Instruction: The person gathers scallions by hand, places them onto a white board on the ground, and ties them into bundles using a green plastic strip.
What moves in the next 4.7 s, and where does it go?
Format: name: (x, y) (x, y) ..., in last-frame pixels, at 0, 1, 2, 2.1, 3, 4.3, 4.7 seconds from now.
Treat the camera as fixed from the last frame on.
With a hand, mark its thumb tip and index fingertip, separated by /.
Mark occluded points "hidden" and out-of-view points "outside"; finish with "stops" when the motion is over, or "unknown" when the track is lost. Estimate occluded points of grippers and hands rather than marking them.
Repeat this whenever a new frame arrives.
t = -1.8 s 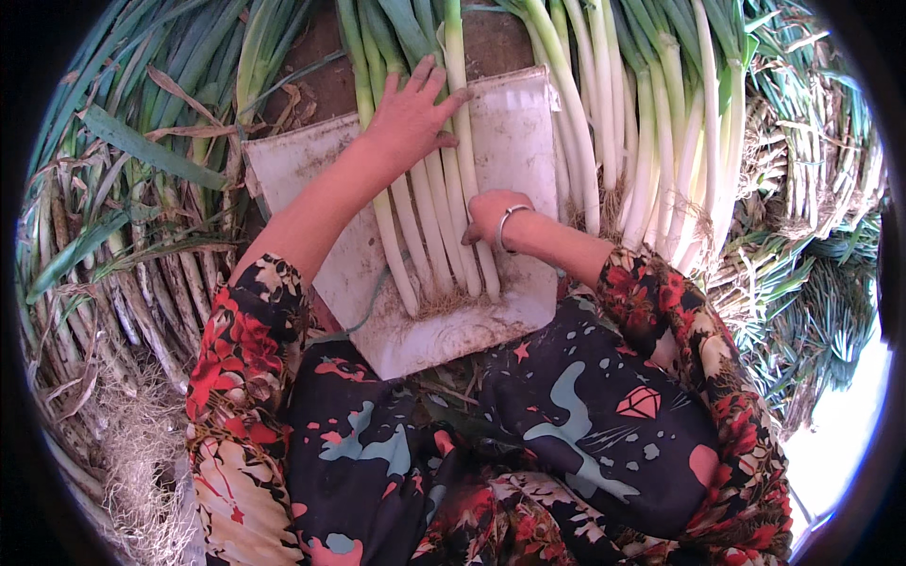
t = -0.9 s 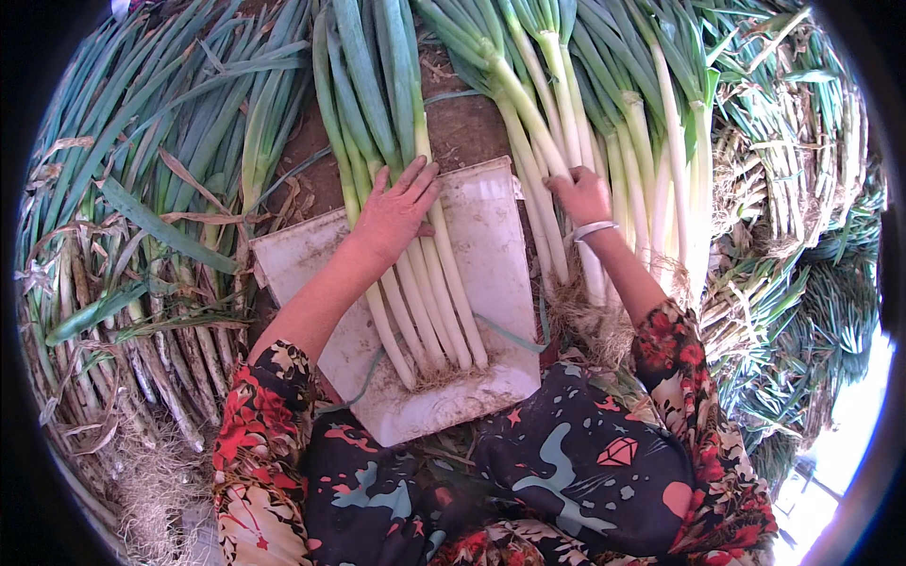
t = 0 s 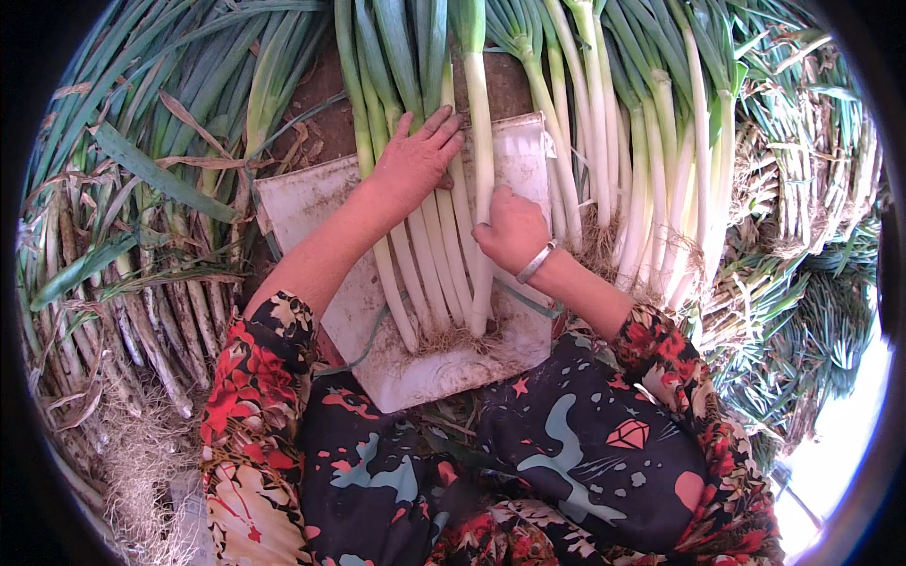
peeled scallion: (483, 149) (458, 160) (453, 182) stops
peeled scallion: (561, 141) (561, 141) (588, 73) (557, 82) (482, 171) (473, 196) (473, 183)
left hand: (439, 184)/(460, 136) (460, 186)/(465, 138) (453, 190)/(451, 141) (456, 190)/(454, 140) (455, 188)/(453, 141) (452, 203)/(472, 153) (459, 218)/(470, 167)
right hand: (487, 221)/(501, 205) (456, 231)/(469, 205) (620, 113)/(594, 114) (602, 105)/(567, 118) (478, 270)/(497, 247) (493, 288)/(490, 288) (552, 189)/(562, 184)

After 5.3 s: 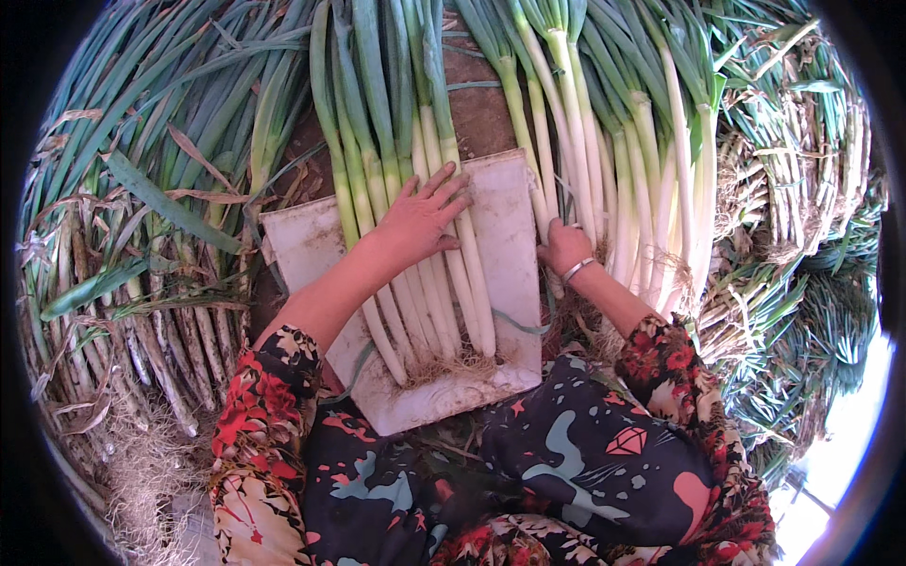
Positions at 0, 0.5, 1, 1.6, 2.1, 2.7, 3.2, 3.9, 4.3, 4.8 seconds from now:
peeled scallion: (529, 163) (561, 158) (333, 231) (333, 241) (343, 235) (344, 237) (341, 237) (341, 237) (341, 237) hidden
peeled scallion: hidden hidden hidden (476, 127) (476, 127) (476, 127) (476, 127) (554, 107) (399, 168) (337, 269)
left hand: (452, 247)/(468, 200) (464, 199)/(462, 174) (318, 43)/(329, 54) (322, 183)/(307, 185) (334, 167)/(328, 159) (342, 158)/(342, 150) (327, 167)/(318, 163) (325, 90)/(317, 125) (355, 11)/(380, 31) (317, 175)/(310, 179)
right hand: (541, 247)/(558, 232) (595, 240)/(552, 227) (388, 343)/(402, 314) (368, 344)/(390, 340) (372, 350)/(391, 344) (366, 355)/(385, 346) (536, 160)/(528, 160) (571, 157)/(534, 147) (437, 328)/(450, 276) (367, 370)/(394, 358)

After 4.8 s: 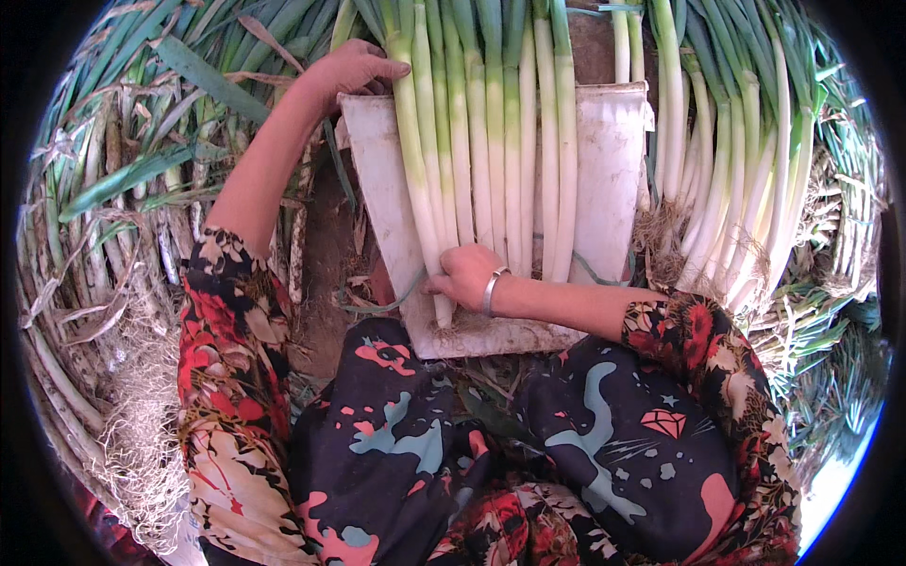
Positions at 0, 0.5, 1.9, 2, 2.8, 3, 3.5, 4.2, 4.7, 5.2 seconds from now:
peeled scallion: (416, 170) (416, 174) (427, 145) (427, 145) hidden hidden hidden hidden hidden hidden
peeled scallion: (623, 57) (623, 57) (706, 20) (652, 23) (409, 174) (399, 174) (400, 164) (409, 143) stops
peeled scallion: (674, 99) (674, 99) (674, 99) (674, 99) (674, 99) (674, 99) (674, 99) (682, 95) (688, 91) (580, 172)
left hand: (406, 70)/(395, 75) (410, 78)/(400, 78) (394, 40)/(374, 56) outside/(431, 5) (395, 63)/(386, 58) (392, 63)/(381, 53) (396, 81)/(383, 64) (390, 90)/(385, 71) (389, 87)/(373, 72) (556, 78)/(521, 85)
right hand: (424, 287)/(455, 280) (446, 322)/(448, 314) (725, 104)/(678, 85) (657, 174)/(612, 159) (431, 282)/(463, 273) (423, 285)/(446, 279) (419, 309)/(437, 303) (639, 58)/(641, 44) (680, 121)/(680, 122) (559, 223)/(576, 226)

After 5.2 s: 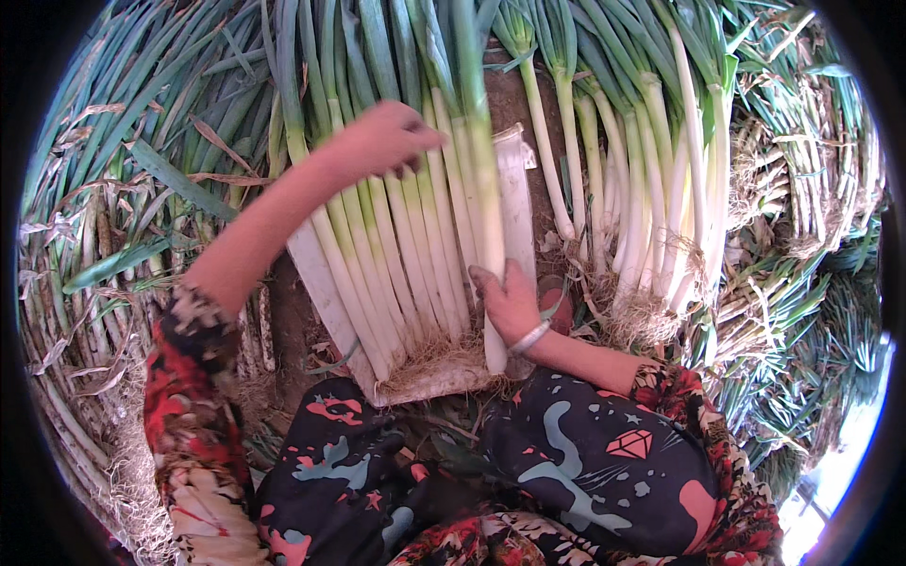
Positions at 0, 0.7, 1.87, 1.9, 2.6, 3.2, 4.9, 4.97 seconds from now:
peeled scallion: (544, 149) (544, 149) (544, 149) (544, 149) (531, 125) (607, 128) (442, 214) (453, 212)
left hand: (440, 144)/(417, 156) (492, 207)/(473, 196) (501, 207)/(482, 212) (500, 211)/(479, 217) (499, 236)/(477, 255) (500, 240)/(481, 256) (461, 226)/(443, 219) (466, 225)/(448, 218)
right hand: (477, 270)/(498, 268) (497, 289)/(497, 284) (494, 267)/(507, 252) (494, 267)/(505, 249) (541, 194)/(555, 191) (607, 218)/(586, 182) (532, 3)/outside (605, 4)/outside

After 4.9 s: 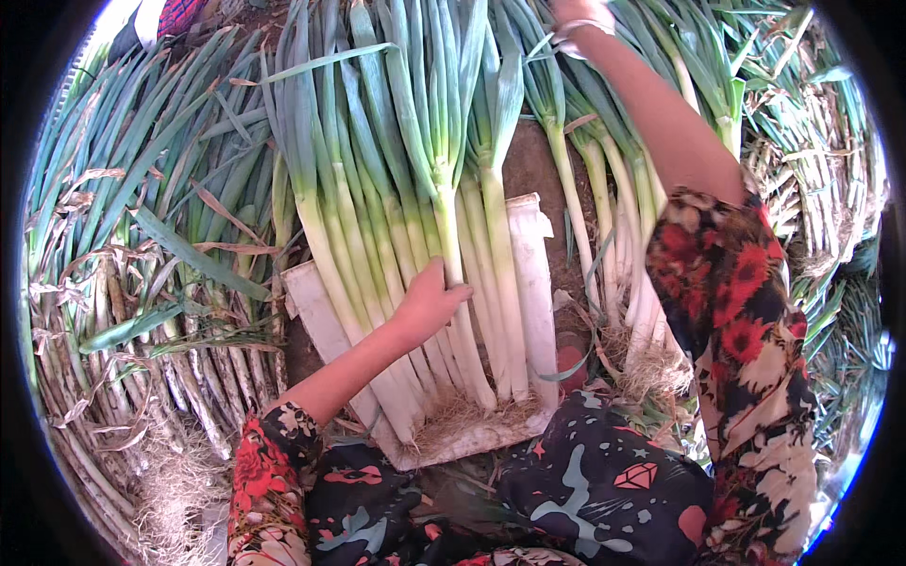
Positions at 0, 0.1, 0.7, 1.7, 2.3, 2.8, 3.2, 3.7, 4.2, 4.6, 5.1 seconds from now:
peeled scallion: (454, 276) (465, 274) (460, 287) (439, 278) (436, 288) (432, 300) hidden hidden hidden hidden hidden
peeled scallion: (573, 205) (573, 205) (629, 146) (463, 287) (460, 301) (460, 301) hidden hidden hidden hidden hidden
pair of peeled scallions: hidden hidden hidden hidden hidden hidden hidden (705, 215) (705, 279) (659, 267) (624, 282)
loose green scallion leaf: (597, 262) (597, 262) (612, 343) (446, 391) (500, 470) hidden hidden hidden hidden hidden hidden
left hand: (474, 289)/(456, 281) (479, 288)/(460, 280) (468, 277)/(456, 267) (449, 270)/(439, 274) (441, 274)/(417, 259) (442, 321)/(417, 301) (445, 349)/(409, 325) (477, 344)/(426, 323) (715, 304)/(705, 298) (657, 327)/(651, 304) (624, 412)/(594, 332)
right hand: (531, 43)/(532, 17) (606, 36)/(601, 22) (633, 171)/(635, 170) (455, 347)/(463, 333) (534, 400)/(516, 392) (611, 325)/(613, 299) (545, 333)/(536, 333) (685, 257)/(729, 222) (728, 366)/(709, 362) (668, 304)/(658, 303) (636, 263)/(614, 245)

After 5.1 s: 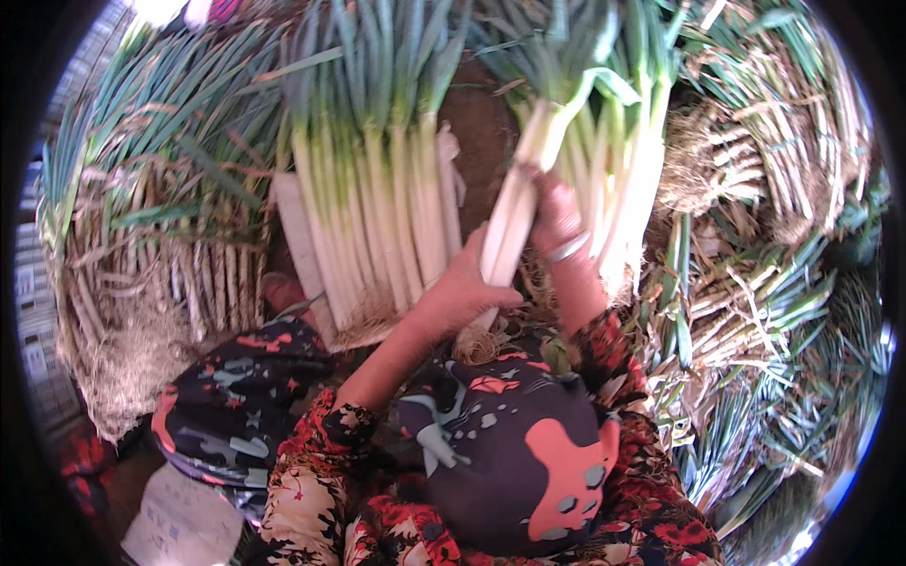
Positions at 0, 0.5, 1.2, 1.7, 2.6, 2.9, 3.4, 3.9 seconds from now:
pair of peeled scallions: (521, 184) (396, 123) (352, 196) stops
small bunch of peeled scallions: hidden hidden (623, 162) (662, 164) (377, 156) (412, 201) stops
handful of peeled scallions: hidden hidden hidden hidden hidden (629, 156) (629, 156) (635, 175)
left hand: (520, 299)/(500, 231) (418, 200)/(404, 193) (383, 282)/(368, 266) (381, 262)/(366, 244) (402, 260)/(370, 228) (381, 278)/(354, 268) (372, 294)/(338, 265) (354, 293)/(335, 271)
right hand: (527, 165)/(520, 162) outside (536, 207)/(553, 189) (647, 184)/(645, 184) (358, 78)/(356, 83) (386, 189)/(401, 175) (575, 200)/(588, 184) (606, 179)/(641, 167)

